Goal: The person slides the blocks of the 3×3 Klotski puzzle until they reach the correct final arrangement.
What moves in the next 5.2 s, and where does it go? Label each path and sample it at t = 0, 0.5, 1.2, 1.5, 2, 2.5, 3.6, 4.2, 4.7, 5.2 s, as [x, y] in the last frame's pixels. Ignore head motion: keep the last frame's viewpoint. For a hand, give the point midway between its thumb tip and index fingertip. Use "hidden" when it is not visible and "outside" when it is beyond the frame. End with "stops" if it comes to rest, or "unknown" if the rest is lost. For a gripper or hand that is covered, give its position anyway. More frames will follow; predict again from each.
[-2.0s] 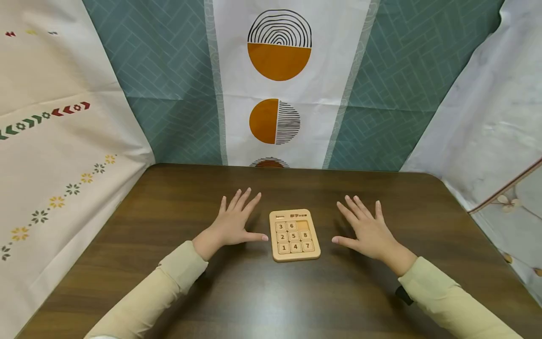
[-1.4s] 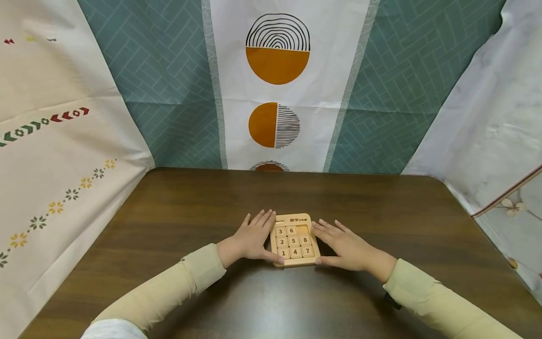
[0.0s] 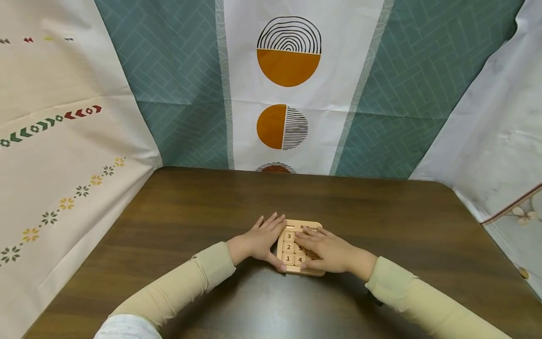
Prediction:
wooden tile number 3: [289, 236] [289, 236] [298, 241] [303, 241] hidden hidden [304, 241] stops
wooden tile number 6: [301, 236] [314, 241] hidden hidden hidden hidden [315, 242] stops
right hand: [295, 252] [308, 255] [296, 257] [298, 261] [291, 266] [296, 256] [293, 282] [304, 292] [294, 294] [294, 292]

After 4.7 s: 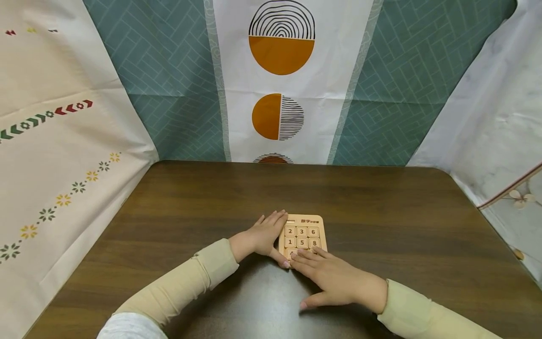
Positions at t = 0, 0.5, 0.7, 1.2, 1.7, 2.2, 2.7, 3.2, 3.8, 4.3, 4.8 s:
wooden tile number 7: hidden hidden hidden [314, 254] [302, 254] stops
wooden tile number 8: [314, 243] [314, 243] [314, 243] [314, 243] [314, 243] [314, 247] [314, 254] stops
right hand: [292, 284] [291, 282] [293, 280] [310, 279] [299, 278] [310, 269] [309, 273] [309, 273] [309, 253] [309, 261] [300, 249]

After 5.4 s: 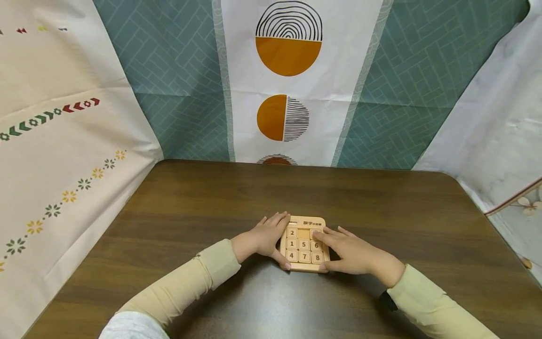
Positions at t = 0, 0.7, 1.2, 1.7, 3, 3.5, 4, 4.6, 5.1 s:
wooden tile number 4: [292, 255] [292, 255] [292, 255] [292, 255] [292, 255] [292, 255] [292, 255] [304, 256] [304, 256]
wooden tile number 8: [318, 257] [318, 257] [318, 257] hidden [314, 251] [315, 245] [315, 245] [315, 245] hidden

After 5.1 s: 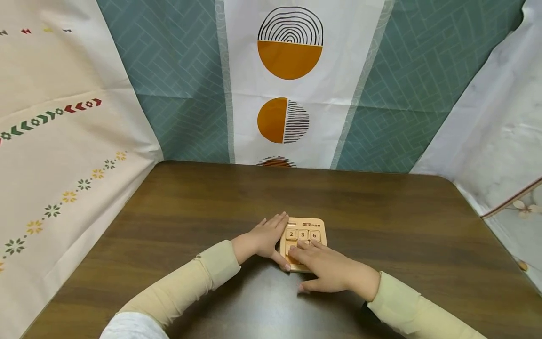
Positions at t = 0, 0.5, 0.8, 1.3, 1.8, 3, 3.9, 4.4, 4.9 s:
wooden tile number 7: hidden hidden hidden hidden hidden [317, 258] [317, 258] [316, 247] [316, 245]
right hand: [290, 270] [290, 255] [290, 261] [294, 266] [296, 256] [301, 257] [312, 266] [312, 267] [302, 280]

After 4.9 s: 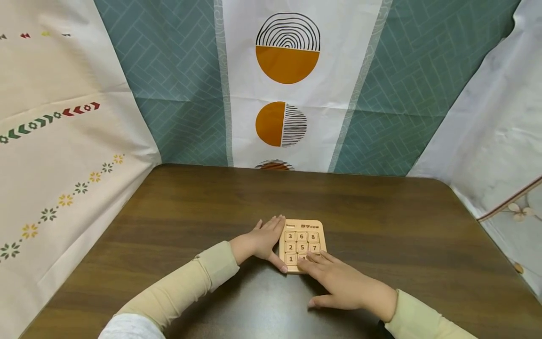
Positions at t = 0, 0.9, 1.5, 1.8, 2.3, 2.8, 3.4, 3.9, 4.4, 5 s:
wooden tile number 1: [290, 259] [291, 259] [296, 259] [299, 259] stops
wooden tile number 3: [290, 236] [290, 236] [290, 236] [290, 236] [291, 237] [290, 249] stops
wooden tile number 6: [302, 236] [302, 236] [302, 236] [302, 236] [302, 236] [302, 236] [289, 235] stops
wooden tile number 8: [313, 237] [313, 237] [313, 237] [313, 237] [313, 237] [313, 237] [312, 236] [311, 236] [301, 236] [302, 236]
right hand: [300, 283] [290, 283] [300, 274] [288, 269] [287, 260] [286, 269] [282, 257] [300, 255] [291, 256] [305, 266]

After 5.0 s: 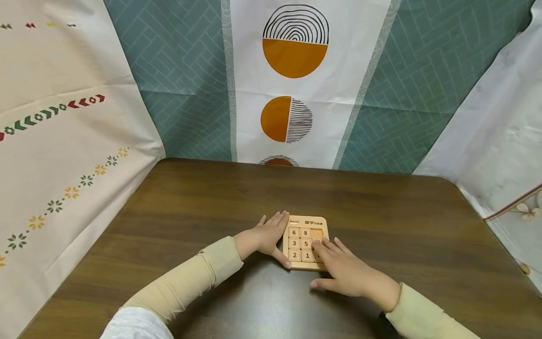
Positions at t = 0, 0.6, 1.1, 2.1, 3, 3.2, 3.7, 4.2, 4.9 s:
wooden tile number 1: [307, 255] [307, 255] [307, 255] [319, 256] hidden hidden hidden hidden hidden
wooden tile number 2: [295, 254] [295, 254] [295, 254] [295, 254] [307, 257] [307, 256] hidden hidden hidden
wooden tile number 3: [294, 243] [294, 243] [294, 243] [294, 243] [294, 243] [294, 243] [295, 247] [295, 256] [295, 256]
right hand: [309, 262] [310, 263] [311, 267] [311, 278] [303, 280] [304, 278] [291, 268] [290, 267] [289, 255]

